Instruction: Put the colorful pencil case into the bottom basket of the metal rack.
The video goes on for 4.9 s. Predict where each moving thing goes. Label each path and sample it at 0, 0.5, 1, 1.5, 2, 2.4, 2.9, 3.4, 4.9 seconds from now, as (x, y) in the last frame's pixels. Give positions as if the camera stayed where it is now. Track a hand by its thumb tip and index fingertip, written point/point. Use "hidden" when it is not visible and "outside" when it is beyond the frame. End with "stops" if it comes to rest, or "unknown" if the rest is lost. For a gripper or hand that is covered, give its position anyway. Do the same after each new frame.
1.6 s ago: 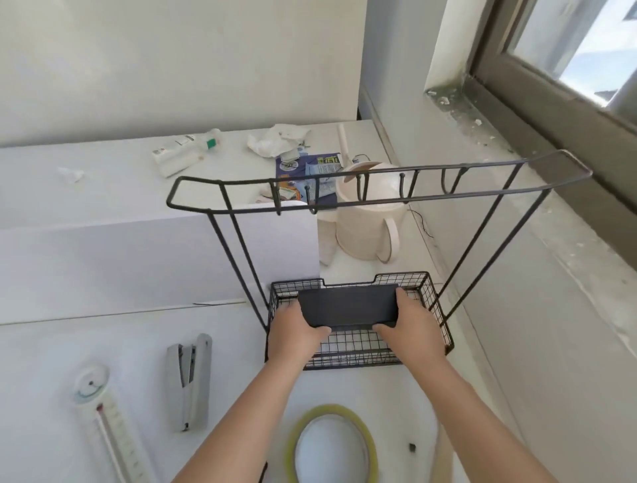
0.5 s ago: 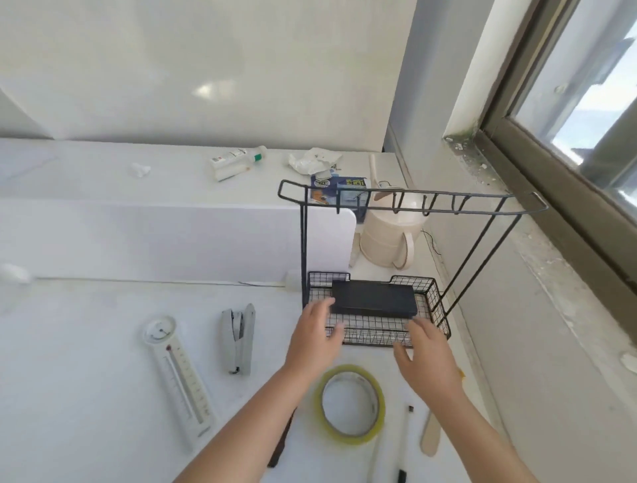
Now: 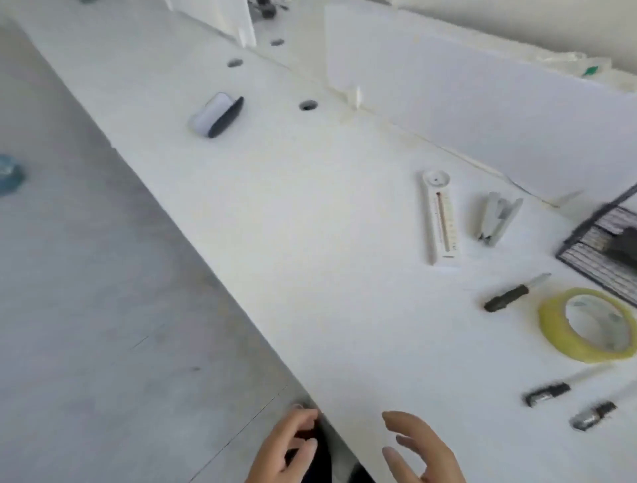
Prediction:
colorful cartoon pencil case: (218, 116) (218, 116) (218, 116) (218, 116) (215, 119) (231, 128) (167, 105) (163, 105) hidden
left hand: (319, 445)/(334, 424) (40, 403)/(20, 386) (61, 279)/(48, 262) (106, 174)/(108, 164) (147, 94)/(156, 92) (156, 111)/(170, 123) (108, 56)/(169, 71) (123, 49)/(144, 60) unknown
right hand: (377, 462)/(370, 432) (78, 381)/(87, 357) (108, 248)/(99, 233) (146, 167)/(140, 152) (181, 101)/(198, 101) (189, 116)/(221, 108) (120, 79)/(164, 76) (135, 86)/(156, 84) unknown

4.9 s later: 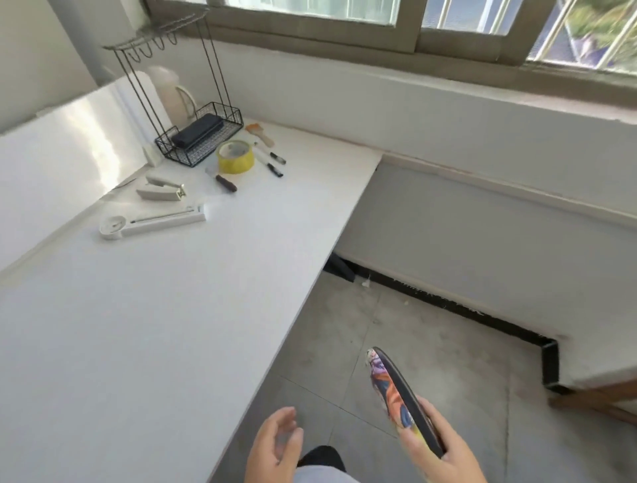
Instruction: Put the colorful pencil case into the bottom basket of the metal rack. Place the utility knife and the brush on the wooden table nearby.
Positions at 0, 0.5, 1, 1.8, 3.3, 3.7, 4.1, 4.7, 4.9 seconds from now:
colorful cartoon pencil case: hidden (390, 205) (339, 153) (272, 124) (195, 122) (195, 121) stops
pair of black-capped pens: (269, 160) (269, 160) (269, 160) (269, 160) (269, 160) (269, 160) (269, 160) (269, 171) (268, 173)
wooden brush with orange bristles: (260, 133) (260, 133) (260, 133) (260, 133) (260, 133) (260, 133) (260, 133) (273, 129) (292, 136)

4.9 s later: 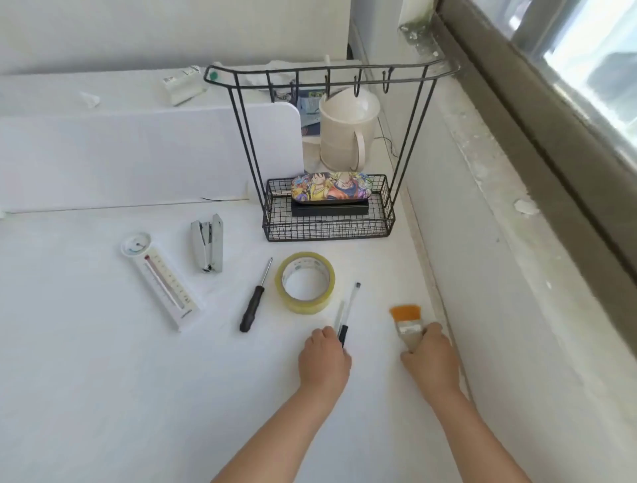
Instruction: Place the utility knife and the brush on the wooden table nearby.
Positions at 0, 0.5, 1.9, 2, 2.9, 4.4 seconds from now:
pair of black-capped pens: (344, 321) (312, 377) hidden hidden hidden hidden
wooden brush with orange bristles: (411, 334) (396, 390) hidden hidden hidden hidden
left hand: (339, 346)/(327, 338) (294, 422)/(299, 429) unknown
right hand: (411, 353)/(423, 338) (395, 401)/(393, 393) unknown

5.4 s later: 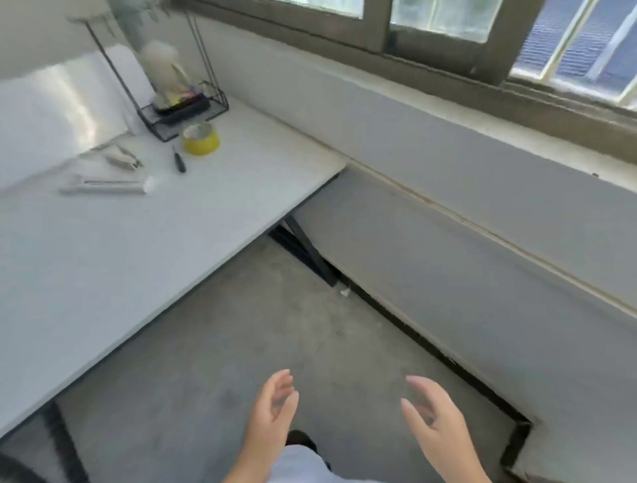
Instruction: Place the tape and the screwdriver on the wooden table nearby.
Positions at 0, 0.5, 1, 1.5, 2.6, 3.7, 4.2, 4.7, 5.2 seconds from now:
black-handled screwdriver: (178, 159) (178, 159) (178, 159) (170, 154) (333, 272) outside hidden hidden hidden
yellow tape roll: (200, 138) (200, 138) (200, 138) (196, 137) (366, 343) hidden hidden hidden hidden
left hand: (295, 393)/(294, 373) (165, 305)/(151, 288) (155, 166)/(147, 159) (169, 156)/(170, 157) (326, 288)/(338, 279) outside outside outside outside
right hand: (393, 404)/(394, 382) (243, 273)/(232, 254) (208, 132)/(213, 130) (208, 137)/(205, 137) (387, 357)/(380, 349) unknown

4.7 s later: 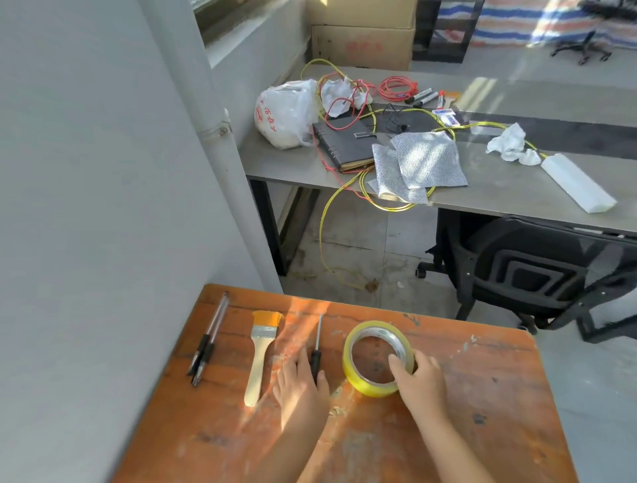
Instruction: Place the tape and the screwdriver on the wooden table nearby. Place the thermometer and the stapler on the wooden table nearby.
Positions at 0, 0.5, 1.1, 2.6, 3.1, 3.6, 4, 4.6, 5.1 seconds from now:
left hand: (323, 384)/(309, 362) outside unknown
right hand: (392, 356)/(400, 357) outside unknown

